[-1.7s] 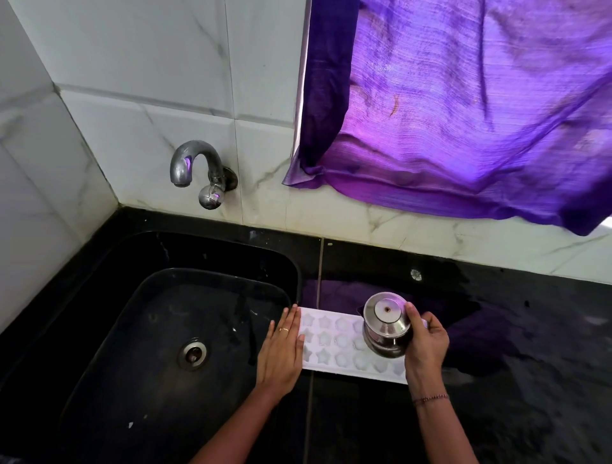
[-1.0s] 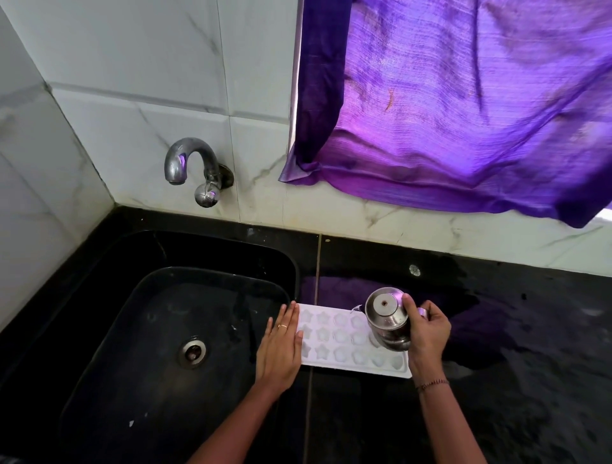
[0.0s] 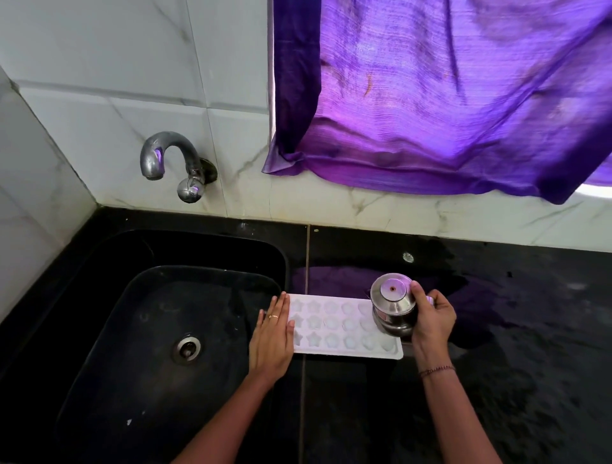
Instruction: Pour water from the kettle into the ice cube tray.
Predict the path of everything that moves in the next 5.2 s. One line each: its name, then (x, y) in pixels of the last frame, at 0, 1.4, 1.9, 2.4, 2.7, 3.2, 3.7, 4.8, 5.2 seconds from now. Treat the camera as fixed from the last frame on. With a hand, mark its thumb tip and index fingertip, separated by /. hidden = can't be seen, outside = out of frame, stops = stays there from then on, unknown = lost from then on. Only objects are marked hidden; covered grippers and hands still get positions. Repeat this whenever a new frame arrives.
small steel kettle: (395, 303) (401, 304) (409, 312) (415, 312) (413, 311) (412, 313) (422, 319) (424, 320) (427, 325)
right hand: (413, 282)/(427, 306) (417, 280)/(434, 305) (428, 290)/(445, 315) (433, 290)/(452, 317) (430, 289)/(447, 315) (431, 292)/(447, 319) (442, 298)/(456, 325) (444, 300)/(458, 326) (448, 305)/(465, 333)

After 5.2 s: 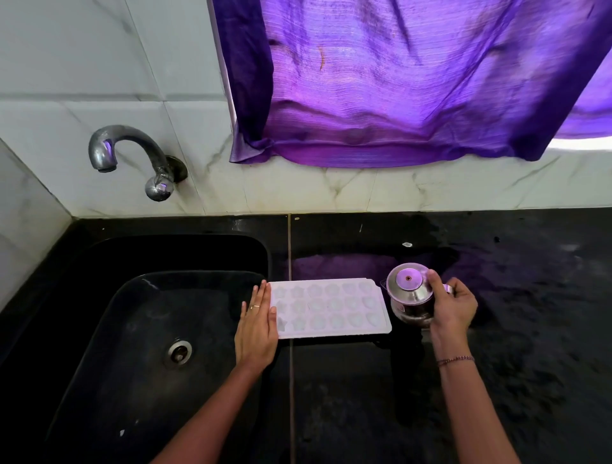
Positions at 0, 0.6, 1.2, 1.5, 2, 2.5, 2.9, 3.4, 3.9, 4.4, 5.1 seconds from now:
small steel kettle: (410, 294) (412, 297) (410, 298) (408, 297) (398, 293) (392, 291) (395, 291) (393, 285) (378, 284) (377, 285) (368, 284)
right hand: (429, 271)/(448, 296) (428, 275)/(448, 298) (426, 276)/(446, 300) (426, 276)/(445, 299) (415, 272)/(433, 293) (405, 270)/(425, 291) (409, 270)/(428, 292) (408, 262)/(427, 286) (390, 261)/(407, 283) (389, 261)/(407, 283) (382, 262)/(400, 282)

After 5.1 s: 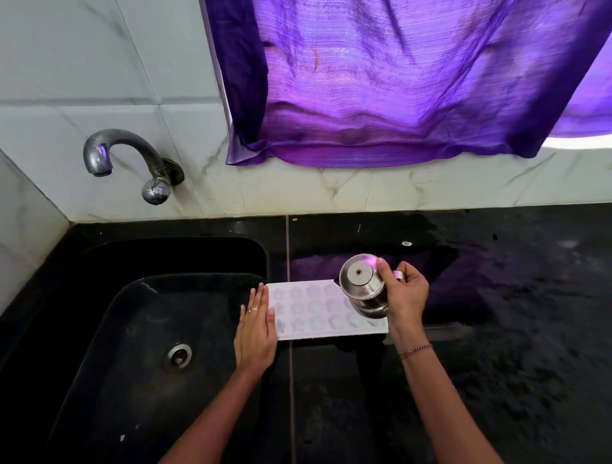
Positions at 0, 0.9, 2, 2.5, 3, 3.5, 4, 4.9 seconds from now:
small steel kettle: (364, 284) (353, 284) (342, 285) (333, 281) (336, 273) (319, 279) (311, 275) (313, 299)
left hand: (270, 309)/(263, 287) (268, 308)/(261, 287) (268, 309)/(261, 286) (268, 309)/(260, 287) (271, 307)/(261, 285) (264, 313)/(263, 291) (257, 314)/(260, 289) (258, 316)/(261, 289)
right hand: (379, 261)/(396, 281) (363, 262)/(383, 283) (354, 261)/(373, 281) (339, 257)/(362, 278) (345, 248)/(370, 269) (329, 256)/(354, 276) (319, 251)/(343, 270) (322, 273)/(344, 295)

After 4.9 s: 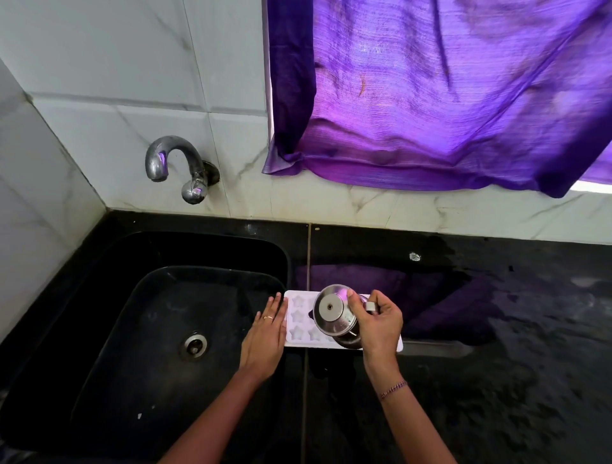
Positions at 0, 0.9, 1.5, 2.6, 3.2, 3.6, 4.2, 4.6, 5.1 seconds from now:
small steel kettle: (338, 315) (341, 315) (364, 314) (374, 315) (381, 317) (386, 315) (406, 318) stops
right hand: (349, 292)/(369, 316) (352, 292)/(376, 317) (376, 291)/(397, 317) (389, 293)/(410, 318) (393, 295)/(414, 321) (400, 293)/(421, 320) (422, 297)/(441, 325) (418, 299)/(438, 326) (424, 299)/(444, 327)

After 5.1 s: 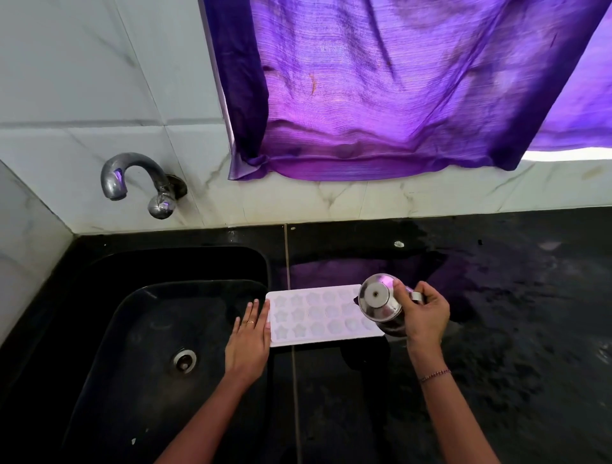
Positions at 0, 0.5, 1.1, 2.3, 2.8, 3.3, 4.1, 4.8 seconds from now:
small steel kettle: (383, 303) (403, 305) (395, 305) (412, 310) (413, 308) (412, 308) (323, 291) (310, 256)
left hand: (265, 323)/(261, 298) (265, 324)/(262, 298) (265, 324)/(261, 298) (266, 323)/(261, 297) (266, 324)/(260, 298) (265, 325)/(261, 298) (301, 268)/(313, 271) (296, 244)/(301, 239)
right hand: (395, 281)/(415, 305) (420, 283)/(439, 307) (405, 287)/(425, 308) (422, 291)/(444, 315) (422, 289)/(441, 311) (423, 289)/(442, 312) (340, 268)/(353, 288) (322, 239)/(317, 235)

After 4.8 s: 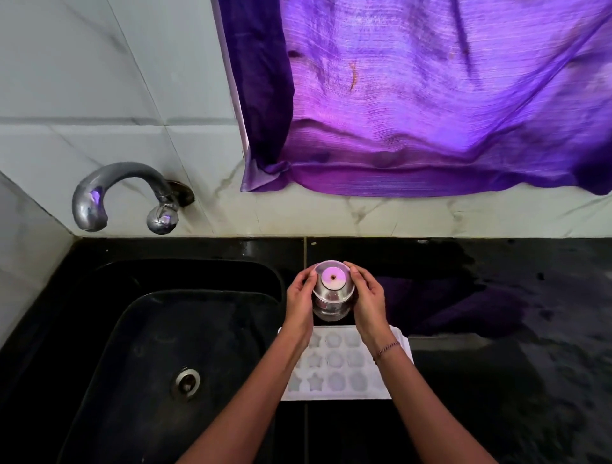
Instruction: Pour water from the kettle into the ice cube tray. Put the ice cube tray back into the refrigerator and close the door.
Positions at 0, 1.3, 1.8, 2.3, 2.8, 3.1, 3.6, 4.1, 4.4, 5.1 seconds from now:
white ice cube tray: (344, 363) (344, 363) (344, 361) (339, 367) (292, 405) (245, 445) outside outside outside hidden
left hand: (317, 274)/(323, 269) (305, 267)/(301, 253) (275, 335)/(275, 323) (270, 380)/(271, 366) (212, 447)/(212, 428) outside outside outside unknown
right hand: (349, 270)/(343, 265) (371, 272)/(369, 267) (415, 340)/(417, 334) (407, 369)/(402, 364) (359, 388)/(355, 379) (314, 397)/(310, 385) outside outside outside unknown

